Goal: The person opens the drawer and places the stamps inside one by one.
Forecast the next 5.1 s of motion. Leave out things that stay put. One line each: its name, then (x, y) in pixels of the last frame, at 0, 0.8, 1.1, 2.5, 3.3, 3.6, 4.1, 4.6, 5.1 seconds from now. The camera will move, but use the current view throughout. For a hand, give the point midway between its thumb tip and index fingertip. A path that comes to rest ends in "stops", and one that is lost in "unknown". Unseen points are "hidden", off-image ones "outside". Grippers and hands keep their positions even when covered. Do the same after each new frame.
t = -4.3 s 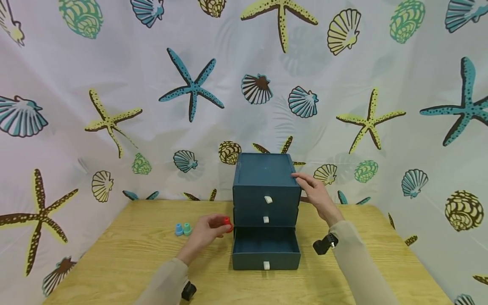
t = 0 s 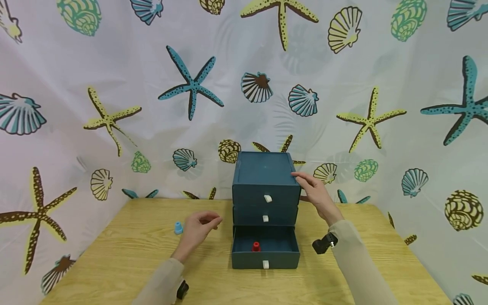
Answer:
blue stamp: (178, 228) (178, 228) (178, 228) (178, 228) (178, 228) (177, 227) (177, 219) (185, 218) (200, 219)
left hand: (212, 211) (192, 206) (182, 205) (174, 214) (175, 217) (173, 215) (173, 206) (180, 205) (194, 206)

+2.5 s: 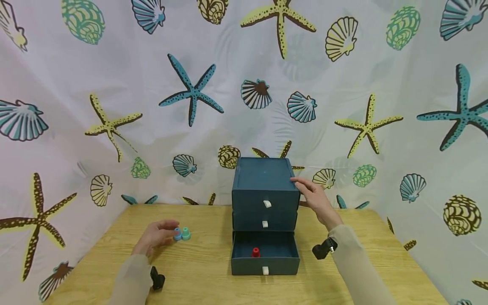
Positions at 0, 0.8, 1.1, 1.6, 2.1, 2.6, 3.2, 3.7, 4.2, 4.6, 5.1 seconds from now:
blue stamp: (178, 234) (177, 234) (176, 233) (177, 224) (185, 223) (200, 224) (216, 224) (222, 224) (229, 225) (235, 228) (243, 235)
left hand: (174, 219) (174, 223) (172, 220) (173, 211) (180, 210) (194, 211) (207, 211) (214, 212) (220, 215) (225, 218) (232, 224)

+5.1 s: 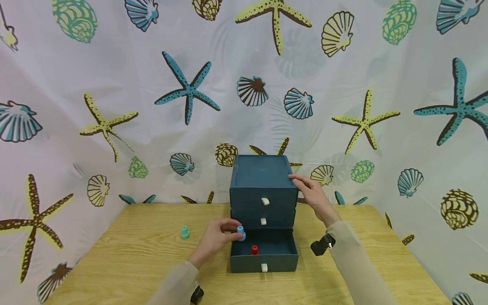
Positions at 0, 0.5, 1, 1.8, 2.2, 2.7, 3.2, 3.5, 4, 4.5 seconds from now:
blue stamp: (241, 233) (243, 237) (244, 238) (243, 244) (240, 251) stops
left hand: (231, 223) (233, 225) (233, 226) (232, 226) (232, 226) (223, 221) (210, 217) (198, 215) (186, 213) (178, 213)

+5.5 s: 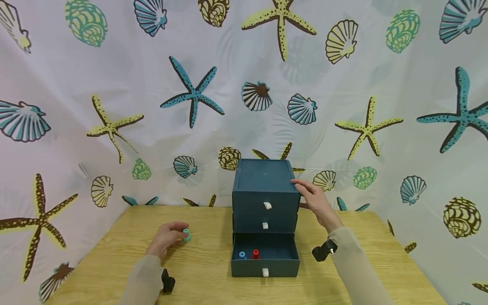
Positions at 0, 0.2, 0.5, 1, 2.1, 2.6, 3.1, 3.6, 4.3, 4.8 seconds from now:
mint green stamp: (186, 235) (186, 235) (187, 235) (188, 234) (215, 227) (218, 226) (224, 226) (232, 231) (249, 236) (261, 239)
left hand: (182, 221) (182, 222) (182, 223) (184, 221) (207, 214) (210, 212) (215, 213) (223, 218) (239, 223) (250, 226)

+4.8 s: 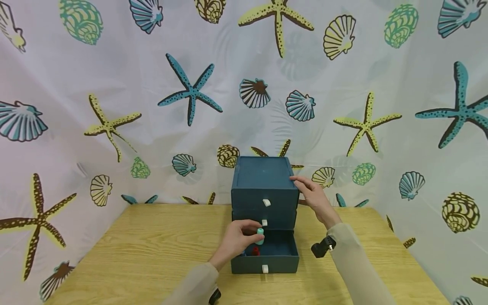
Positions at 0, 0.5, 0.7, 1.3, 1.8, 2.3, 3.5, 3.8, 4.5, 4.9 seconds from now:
mint green stamp: (260, 236) (266, 238) (268, 242) (271, 244) (269, 246) stops
left hand: (249, 224) (255, 227) (257, 229) (259, 233) (257, 231) (254, 229) (234, 228) (237, 234) (246, 247) (249, 251)

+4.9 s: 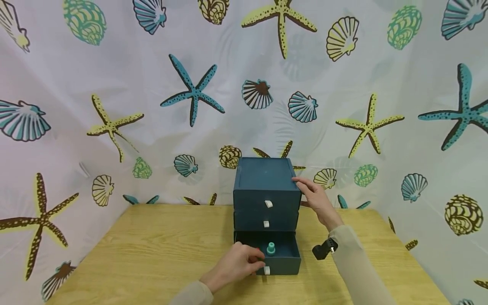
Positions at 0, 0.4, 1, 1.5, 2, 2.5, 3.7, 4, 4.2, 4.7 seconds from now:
dark blue drawer with white pull tab: (268, 258) (268, 258) (268, 257) (268, 256) (268, 255) (268, 250) (269, 239) (268, 238) stops
left hand: (251, 252) (254, 258) (255, 261) (254, 259) (254, 256) (253, 251) (253, 236) stops

